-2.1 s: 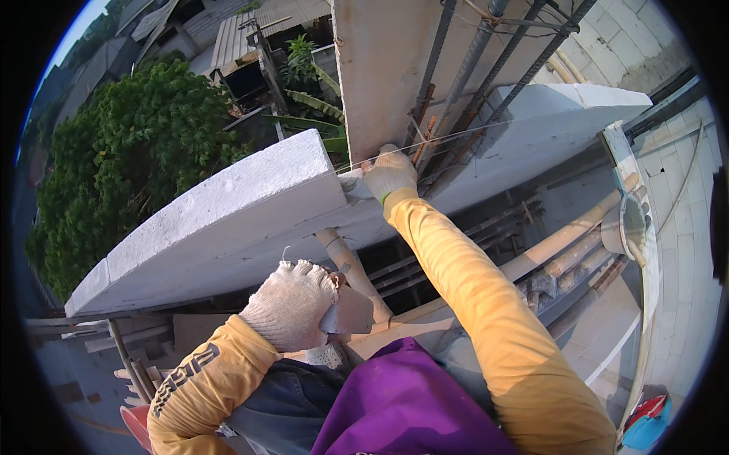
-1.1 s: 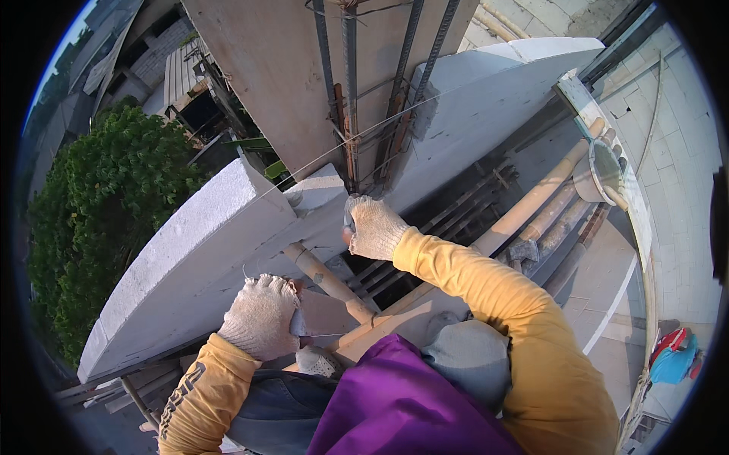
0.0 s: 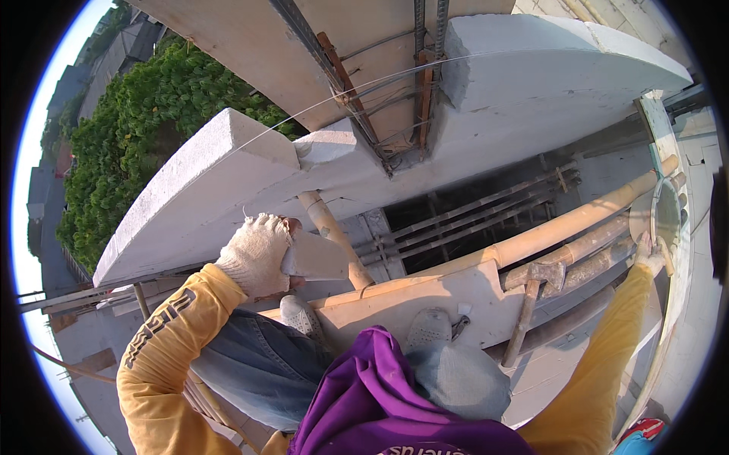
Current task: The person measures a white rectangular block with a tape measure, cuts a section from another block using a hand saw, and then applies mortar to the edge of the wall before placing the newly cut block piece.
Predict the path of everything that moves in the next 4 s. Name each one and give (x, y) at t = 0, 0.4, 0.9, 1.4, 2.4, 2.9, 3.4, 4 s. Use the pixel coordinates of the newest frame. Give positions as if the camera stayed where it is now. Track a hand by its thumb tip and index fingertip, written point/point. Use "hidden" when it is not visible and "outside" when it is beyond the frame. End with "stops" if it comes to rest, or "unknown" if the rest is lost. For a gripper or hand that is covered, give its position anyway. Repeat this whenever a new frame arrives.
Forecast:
cut white block piece: (314, 257) (306, 258) (323, 226) (317, 228) (310, 249) (315, 244) (311, 255) (285, 269)
pointed mortar trowel: (664, 248) (653, 241) (602, 310) (585, 332) (612, 291) (606, 303) (397, 217) (356, 166)
left hand: (291, 285)/(285, 236) (279, 287)/(277, 232) (310, 239)/(276, 179) (305, 241)/(272, 184) (293, 253)/(271, 205) (301, 262)/(279, 204) (294, 283)/(278, 223) (271, 295)/(254, 241)
right hand: (658, 242)/(655, 236) (655, 247)/(650, 240) (617, 286)/(619, 279) (620, 268)/(638, 258) (630, 273)/(635, 274) (635, 296)/(631, 295) (481, 242)/(479, 236) (411, 210)/(403, 174)

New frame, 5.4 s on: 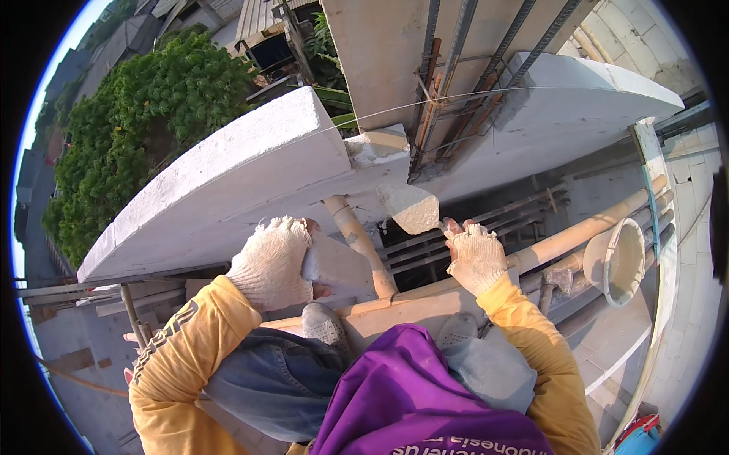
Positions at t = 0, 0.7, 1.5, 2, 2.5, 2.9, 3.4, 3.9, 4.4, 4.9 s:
cut white block piece: (338, 264) (338, 267) (351, 256) (340, 264) (354, 261) (337, 268) (340, 263) (330, 276) (342, 262) (334, 267)
pointed mortar trowel: (417, 213) (388, 166) (621, 273) (624, 266) (452, 194) (388, 158) (418, 184) (335, 167) (627, 282) (610, 263)
left hand: (321, 294)/(310, 229) (318, 292)/(308, 234) (318, 273)/(326, 214) (313, 286)/(316, 230) (332, 287)/(326, 223) (315, 291)/(308, 232) (317, 289)/(312, 228) (318, 291)/(309, 236) (320, 276)/(316, 222) (311, 284)/(309, 228)
right hand: (451, 251)/(452, 222) (416, 217)/(423, 213) (619, 289)/(624, 294) (626, 291)/(622, 294) (487, 242)/(485, 227) (424, 218)/(426, 188) (438, 237)/(442, 216) (344, 249)/(343, 227) (621, 296)/(628, 294) (608, 279)/(604, 283)

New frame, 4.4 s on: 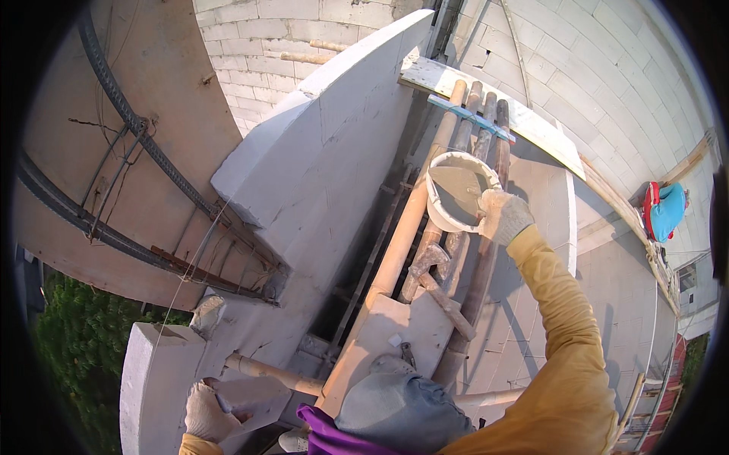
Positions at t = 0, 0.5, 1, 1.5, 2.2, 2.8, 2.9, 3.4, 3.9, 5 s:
cut white block piece: (253, 402) (249, 409) (262, 394) (250, 422) (244, 427) (242, 423) (246, 424) (245, 427) (241, 415) (254, 358)
pointed mortar trowel: (474, 202) (458, 200) (453, 212) (203, 319) (211, 353) (204, 340) (186, 334) (191, 340) (376, 217) (447, 223)
left hand: (249, 420)/(216, 390) (246, 429)/(213, 397) (261, 415)/(227, 384) (250, 444)/(219, 418) (246, 449)/(216, 429) (245, 444)/(215, 421) (250, 445)/(220, 422) (246, 449)/(217, 428) (242, 438)/(207, 407) (239, 395)/(201, 353)
right hand: (481, 217)/(486, 207) (468, 212)/(470, 216) (476, 229)/(477, 234) (246, 355)/(238, 334) (239, 386)/(230, 367) (235, 383)/(228, 359) (218, 389)/(214, 363) (216, 392)/(216, 369) (387, 274)/(390, 254) (308, 364)/(281, 297)

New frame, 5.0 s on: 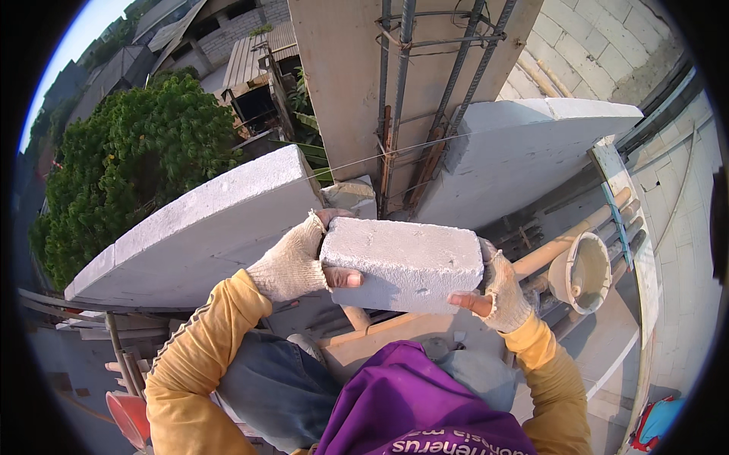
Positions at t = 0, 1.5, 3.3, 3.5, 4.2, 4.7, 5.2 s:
cut white block piece: (402, 264) (296, 119) (336, 177) (333, 178) (331, 176) (342, 164) (342, 163)
left hand: (361, 284)/(347, 223) outside unknown
right hand: (444, 303)/(461, 237) (322, 106)/(309, 73) (354, 172)/(330, 136) (350, 175)/(328, 134) (337, 173)/(345, 149) (383, 198)/(388, 189) (382, 195)/(383, 193)

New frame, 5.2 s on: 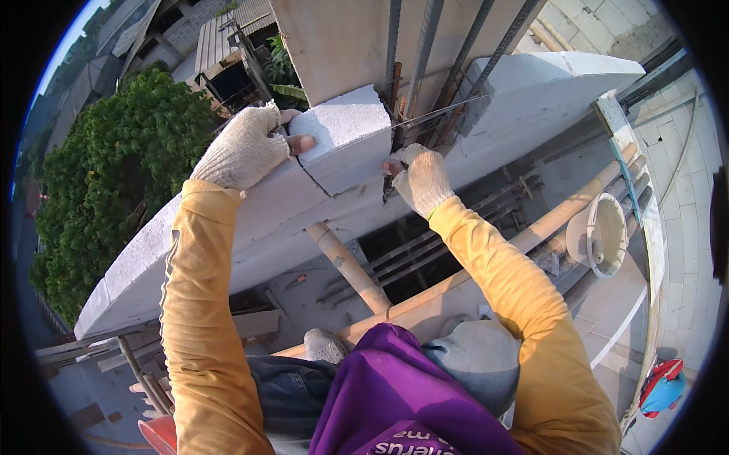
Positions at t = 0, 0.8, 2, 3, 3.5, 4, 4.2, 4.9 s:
cut white block piece: (344, 138) (348, 138) (341, 149) (344, 143) (358, 143) stops
left hand: (309, 145)/(290, 119) (313, 144)/(288, 120) (324, 144)/(303, 117) (312, 148)/(296, 120) (308, 143)/(301, 106) (199, 329)/(201, 332) (275, 418)/(278, 426) (205, 398)/(203, 414)
right hand: (390, 166)/(391, 164) (387, 163)/(390, 160) (322, 60)/(361, 87) (427, 198)/(437, 213) (480, 272)/(487, 276) (532, 256)/(537, 257) (517, 242)/(522, 241) (509, 232)/(512, 226)

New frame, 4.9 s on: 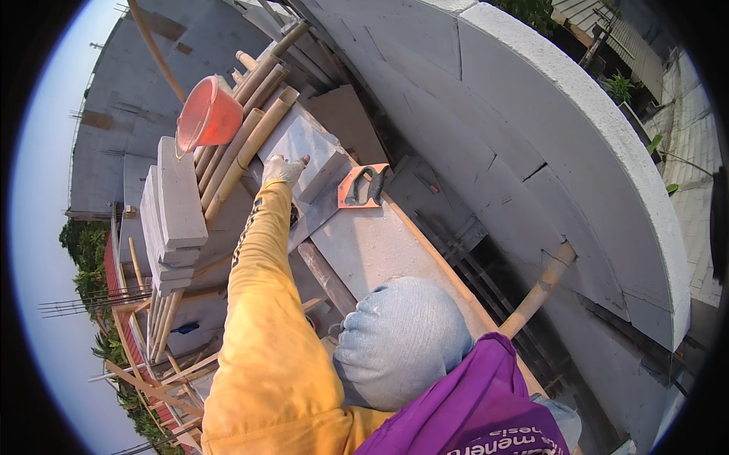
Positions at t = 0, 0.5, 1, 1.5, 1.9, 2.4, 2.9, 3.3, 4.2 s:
wooden-handled hatchet: hidden (604, 357) (592, 321) (528, 219) (460, 204) (438, 215) (440, 218) (439, 213) (433, 226)
white block offcut: (308, 154) (317, 162) (307, 170) (309, 168) (382, 220) (395, 232) stops
left hand: (306, 158)/(276, 157) (298, 128)/(287, 143) (290, 153)/(282, 158) (301, 189)/(280, 158) (360, 252)/(343, 206) (368, 260)/(357, 215) stops
right hand: (567, 410)/(571, 410) (600, 405)/(607, 399) (603, 370)/(612, 357) (532, 273)/(545, 265) (461, 255)/(473, 246) (439, 258)/(452, 252) (437, 252)/(452, 246) (439, 249)/(452, 244) (441, 260)/(456, 255)

